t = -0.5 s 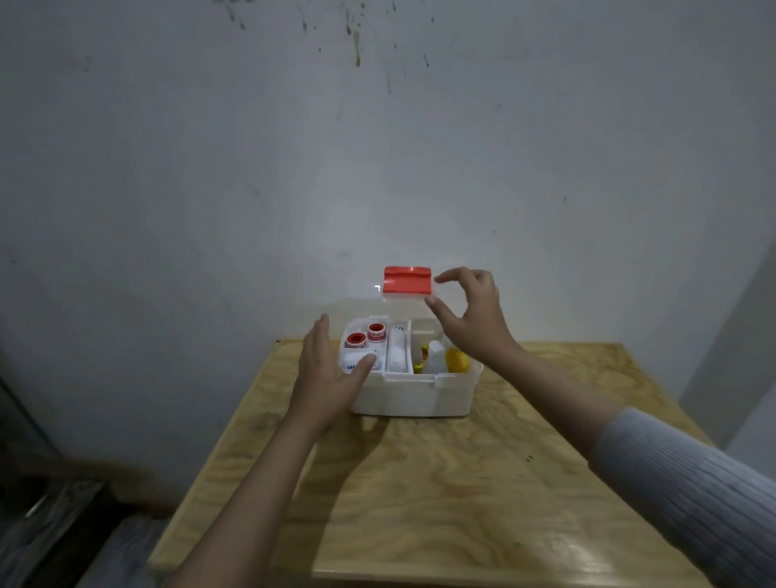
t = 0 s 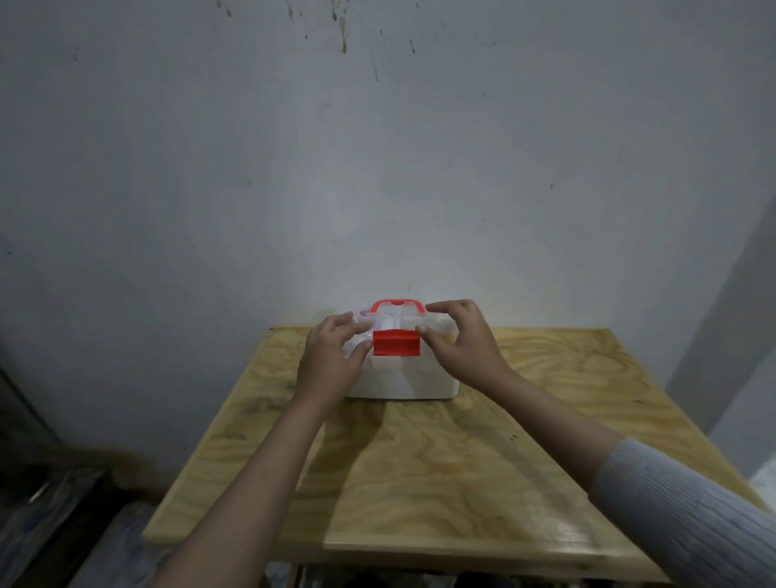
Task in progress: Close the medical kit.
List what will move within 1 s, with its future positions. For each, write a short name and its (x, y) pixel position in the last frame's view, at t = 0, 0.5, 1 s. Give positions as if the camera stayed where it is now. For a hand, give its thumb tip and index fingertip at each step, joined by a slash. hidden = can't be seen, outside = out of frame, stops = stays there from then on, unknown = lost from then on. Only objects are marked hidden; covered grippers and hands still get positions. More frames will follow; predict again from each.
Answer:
right hand: (419, 326)/(426, 308) (403, 353)/(406, 319) (404, 362)/(405, 326)

